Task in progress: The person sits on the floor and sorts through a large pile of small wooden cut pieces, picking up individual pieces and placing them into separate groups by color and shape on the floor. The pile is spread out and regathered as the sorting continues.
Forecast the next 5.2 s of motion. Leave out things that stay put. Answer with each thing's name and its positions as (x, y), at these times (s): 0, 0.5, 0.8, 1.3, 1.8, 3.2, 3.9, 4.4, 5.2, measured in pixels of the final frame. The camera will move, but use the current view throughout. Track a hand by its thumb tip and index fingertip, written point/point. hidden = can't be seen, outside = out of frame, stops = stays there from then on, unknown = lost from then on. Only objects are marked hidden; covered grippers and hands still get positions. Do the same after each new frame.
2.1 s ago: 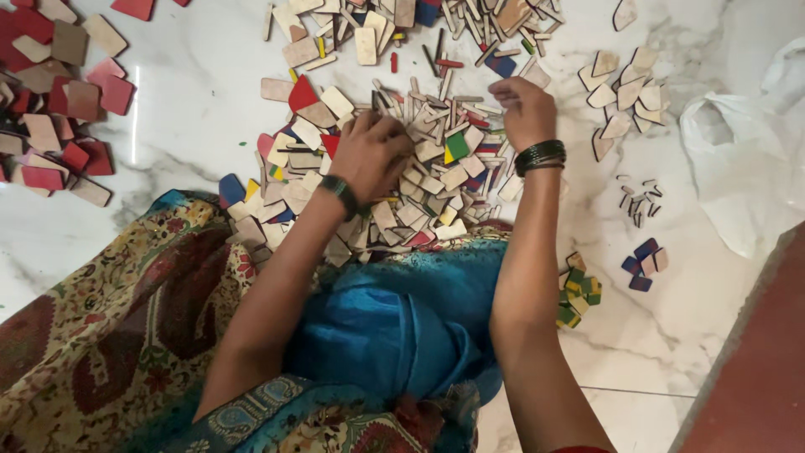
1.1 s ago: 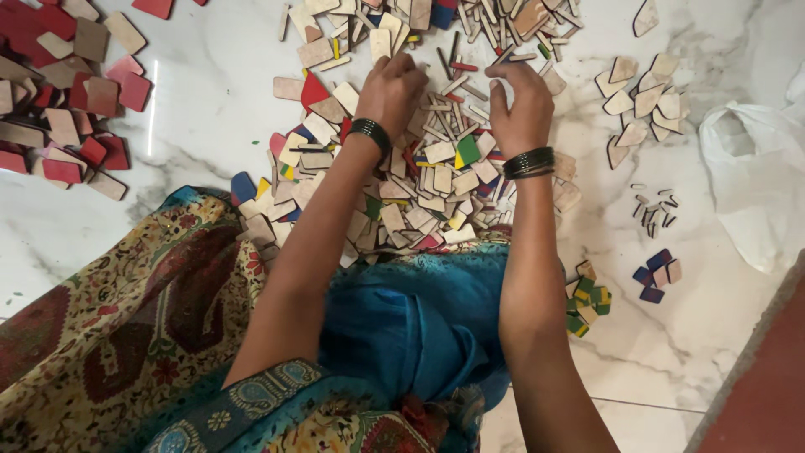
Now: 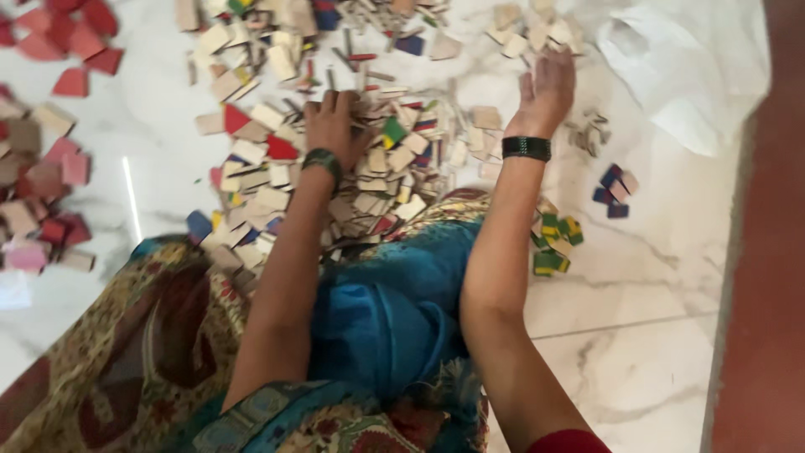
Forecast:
thin yellow-green wooden piece: hidden hidden (344, 100) (344, 100) (349, 105) (588, 125) (570, 135) stops
left hand: (373, 130)/(359, 100) (342, 158)/(352, 133) (325, 153)/(318, 118) (314, 141)/(304, 118) (304, 134)/(299, 123) (324, 147)/(325, 136) (322, 122)/(322, 101) (317, 63)/(331, 36) (332, 164)/(342, 151)
right hand: (561, 64)/(562, 50) (413, 76)/(406, 69) (404, 93)/(398, 92) (389, 100)/(376, 97) (354, 117)/(346, 115) (617, 88)/(614, 95) (396, 61)/(398, 43) (402, 67)/(399, 54) (398, 68)/(396, 60)

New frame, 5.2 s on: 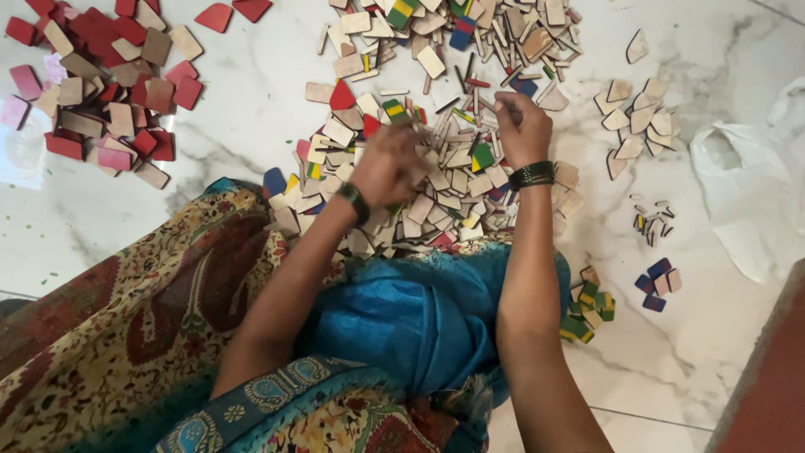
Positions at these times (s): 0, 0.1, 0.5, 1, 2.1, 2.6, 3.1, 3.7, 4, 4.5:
green tile with yellow stripe: (401, 14) (401, 14) (401, 14) (401, 14) (421, 110) hidden hidden hidden hidden hidden
left hand: (409, 170)/(424, 162) (401, 137)/(414, 115) (408, 173)/(410, 145) (402, 195)/(396, 191) (400, 112)/(429, 86) (404, 181)/(421, 174) (445, 94)/(433, 41) (437, 212)/(451, 188) (419, 251)/(435, 219) (332, 116)/(323, 81)
right hand: (498, 105)/(498, 97) (497, 106)/(497, 97) (497, 109)/(495, 99) (496, 108)/(492, 97) (473, 111)/(469, 101) (475, 111)/(472, 100) (479, 111)/(475, 99) (477, 115)/(475, 103) (483, 114)/(482, 103) (465, 130)/(456, 123)

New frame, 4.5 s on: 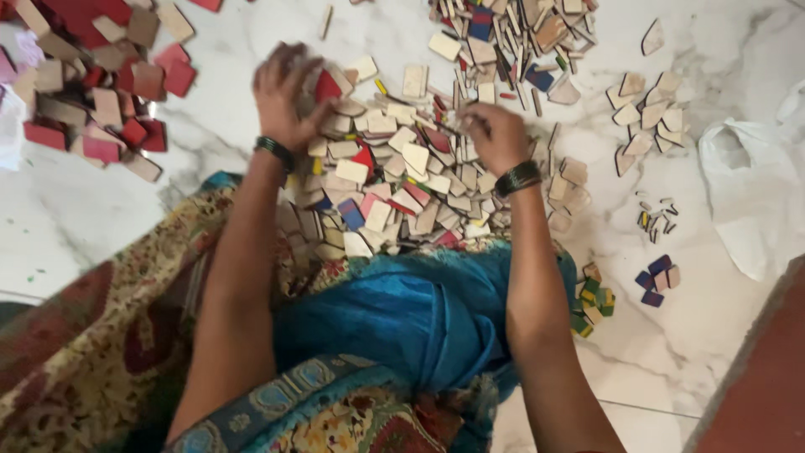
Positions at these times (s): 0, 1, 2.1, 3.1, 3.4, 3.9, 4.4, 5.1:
red curved wooden piece: (327, 86) hidden (344, 89) (355, 91) stops
left hand: (331, 102)/(322, 65) (374, 128)/(372, 88) (368, 116)/(360, 71) (380, 113)/(375, 78) stops
right hand: (470, 119)/(461, 112) (446, 125)/(424, 105) (483, 110)/(462, 84) (488, 109)/(468, 93) (493, 103)/(477, 64) (546, 96)/(546, 58) (492, 98)/(475, 75) (489, 88)/(487, 66)

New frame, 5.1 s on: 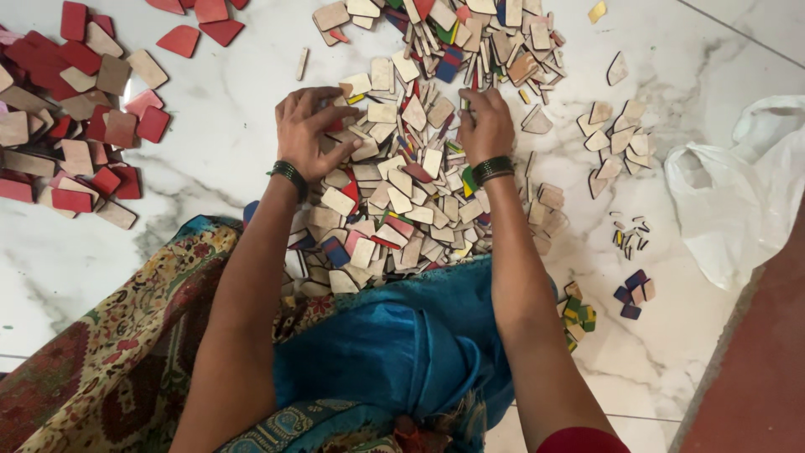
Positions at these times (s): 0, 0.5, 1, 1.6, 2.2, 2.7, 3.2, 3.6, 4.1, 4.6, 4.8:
left hand: (360, 146)/(356, 114) (359, 142)/(356, 111) (370, 145)/(358, 102) (372, 161)/(357, 104) (364, 156)/(351, 105) (419, 201)/(414, 160) (426, 203)/(416, 164) stops
right hand: (464, 113)/(462, 93) (458, 113)/(462, 105) (638, 168)/(645, 161) (545, 120)/(559, 98) (630, 195)/(633, 190) (616, 224)/(618, 219) (620, 167)/(626, 159) (603, 101)/(559, 79) (553, 96)/(551, 88) (479, 138)/(461, 120) (477, 139)/(466, 117)

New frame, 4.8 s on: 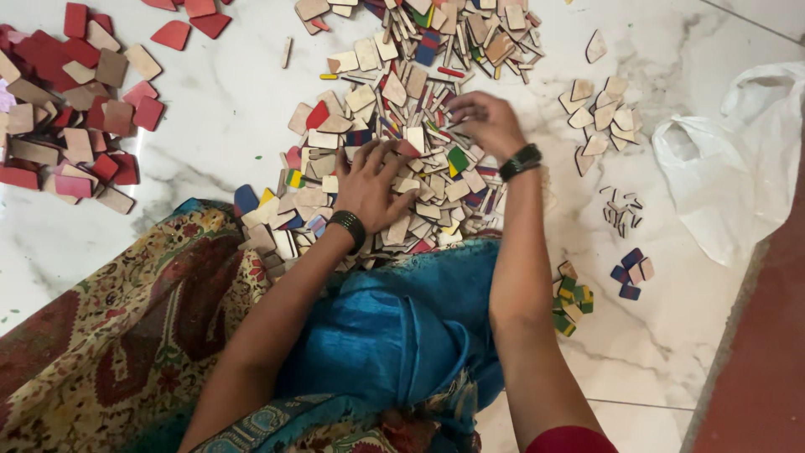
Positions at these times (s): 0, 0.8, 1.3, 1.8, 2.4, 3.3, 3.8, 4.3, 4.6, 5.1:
dark blue wooden tile: (461, 111) (449, 112) (448, 120) (478, 113) hidden hidden (431, 147) stops
right hand: (464, 126)/(452, 105) (466, 124)/(446, 102) (437, 123)/(432, 105) (482, 110)/(477, 99) (453, 110)/(445, 105) (475, 85)/(466, 69) (438, 107)/(420, 86) (459, 101)/(444, 81) (445, 111)/(421, 99) (453, 106)/(435, 95)

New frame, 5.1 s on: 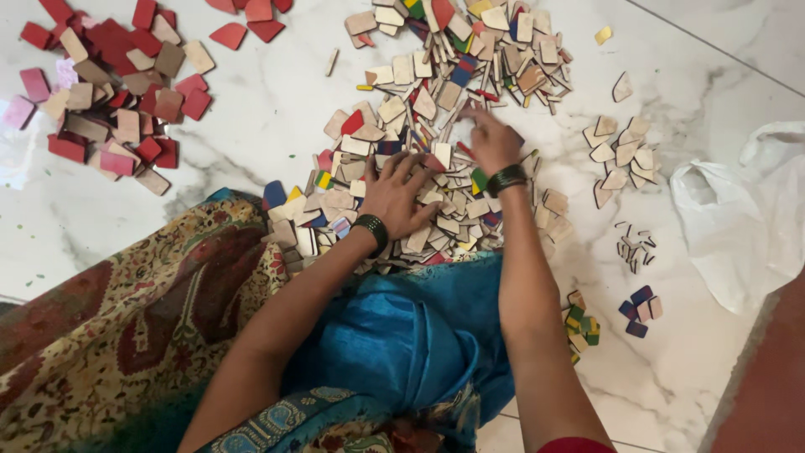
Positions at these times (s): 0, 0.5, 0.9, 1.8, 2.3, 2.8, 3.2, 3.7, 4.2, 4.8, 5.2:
small thin wooden sliver: hidden hidden hidden hidden hidden hidden (478, 135) (481, 129) (526, 162) (643, 240) (626, 241)
left hand: (436, 207)/(432, 168) (433, 224)/(436, 198) (436, 224)/(434, 209) (431, 210)/(433, 190) (425, 207)/(416, 200) (428, 205)/(418, 199) (430, 207)/(420, 200) (423, 207)/(416, 201) (421, 192)/(412, 187) stops
right hand: (480, 129)/(464, 118) (505, 133)/(494, 131) (507, 132)/(491, 133) (552, 135)/(539, 124) (496, 142)/(474, 125) (492, 134)/(475, 127) (467, 132)/(469, 131) (473, 119)/(476, 119) (543, 156)/(546, 143) (653, 238)/(671, 227) (654, 243)/(694, 244)

